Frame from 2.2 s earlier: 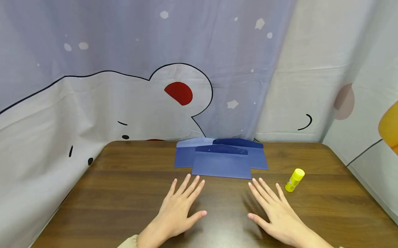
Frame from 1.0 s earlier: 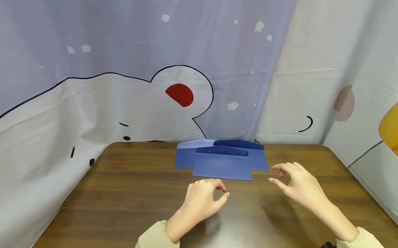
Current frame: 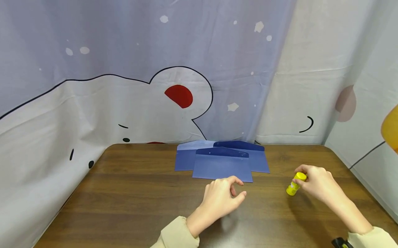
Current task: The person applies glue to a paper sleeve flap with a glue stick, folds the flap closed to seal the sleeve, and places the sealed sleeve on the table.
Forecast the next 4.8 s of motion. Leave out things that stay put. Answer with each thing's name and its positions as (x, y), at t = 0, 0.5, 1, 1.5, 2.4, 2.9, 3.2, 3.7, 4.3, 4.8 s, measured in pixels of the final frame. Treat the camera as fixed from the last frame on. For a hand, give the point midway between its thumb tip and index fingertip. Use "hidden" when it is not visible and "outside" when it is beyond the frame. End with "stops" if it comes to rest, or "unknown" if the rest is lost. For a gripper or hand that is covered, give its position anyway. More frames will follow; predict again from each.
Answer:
yellow glue stick: (294, 186) (279, 189) (258, 194) (249, 202) (246, 204) (243, 198) (241, 197) (241, 200) (245, 202) (248, 195)
yellow glue stick cap: (300, 177) (289, 179) (271, 185) (262, 193) (262, 191) (274, 181) (286, 179) (294, 193) stops
left hand: (244, 187) (248, 187) (255, 191) (252, 200) (245, 204) (243, 196) (241, 196) (242, 196) (247, 198) (247, 190)
right hand: (292, 177) (280, 178) (262, 184) (254, 192) (256, 191) (268, 180) (279, 178) (289, 193) (288, 194) (264, 182)

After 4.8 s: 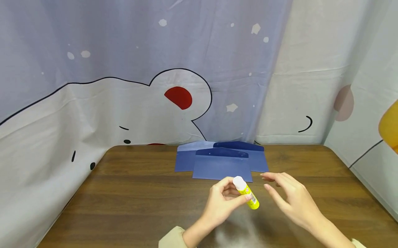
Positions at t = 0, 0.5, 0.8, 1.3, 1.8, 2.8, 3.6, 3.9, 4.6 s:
yellow glue stick: (246, 193) (243, 184) (241, 181) (240, 183) (239, 183) (241, 185) (240, 188) (237, 183) (240, 187)
left hand: (246, 189) (240, 181) (238, 179) (238, 181) (237, 181) (239, 182) (238, 184) (235, 181) (237, 185)
right hand: (262, 180) (250, 192) (250, 191) (248, 190) (249, 190) (251, 193) (251, 196) (250, 188) (253, 192)

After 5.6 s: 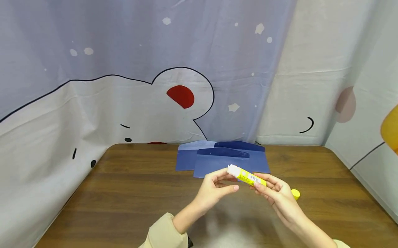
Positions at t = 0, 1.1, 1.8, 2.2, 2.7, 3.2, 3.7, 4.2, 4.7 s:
yellow glue stick: (248, 177) (251, 190) (254, 193) (255, 193) (258, 191) (260, 193) (260, 195) stops
blue paper envelope: (223, 165) (223, 165) (223, 166) (223, 165) (225, 173) (228, 198) (229, 221) (232, 228) (234, 230)
left hand: (236, 176) (201, 147) (199, 151) (198, 149) (198, 156) (198, 176) (199, 193) (199, 202) (205, 203)
right hand: (254, 179) (258, 182) (260, 187) (261, 186) (262, 185) (265, 184) (263, 185) (263, 186) (259, 187)

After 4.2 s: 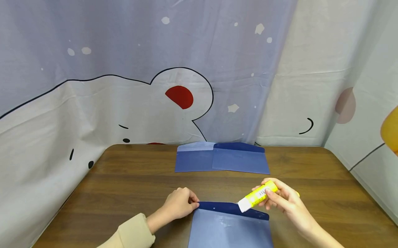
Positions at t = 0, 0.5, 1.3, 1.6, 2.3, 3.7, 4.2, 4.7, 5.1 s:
yellow glue stick: (258, 196) (259, 199) (246, 211) (240, 215) (239, 214) (269, 224) (276, 222) (259, 218) (224, 212)
left hand: (198, 203) (205, 205) outside outside outside outside outside unknown
right hand: (263, 187) (259, 189) (243, 207) (236, 212) (235, 211) (263, 220) (269, 218) (252, 216) (221, 211)

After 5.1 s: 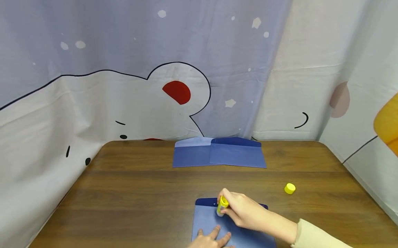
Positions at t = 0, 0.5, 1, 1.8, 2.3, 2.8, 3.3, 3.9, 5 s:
yellow glue stick: (222, 206) (225, 207) (203, 208) (206, 206) (199, 205) (212, 204) (211, 209) (237, 211) (217, 212)
right hand: (219, 205) (219, 204) (202, 206) (204, 205) (198, 204) (208, 203) (208, 207) (232, 210) (215, 211)

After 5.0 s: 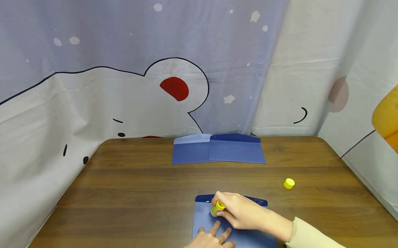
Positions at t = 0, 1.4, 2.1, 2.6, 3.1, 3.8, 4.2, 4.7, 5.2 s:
yellow glue stick: (217, 209) (260, 208) (279, 209) (272, 197) (265, 185) (252, 174) (247, 173) (235, 185) (235, 192)
left hand: outside outside (231, 245) (230, 236) (229, 222) (226, 205) (226, 209) (227, 215) (227, 218)
right hand: (215, 208) (256, 206) (274, 206) (275, 196) (269, 185) (256, 176) (251, 175) (238, 184) (237, 192)

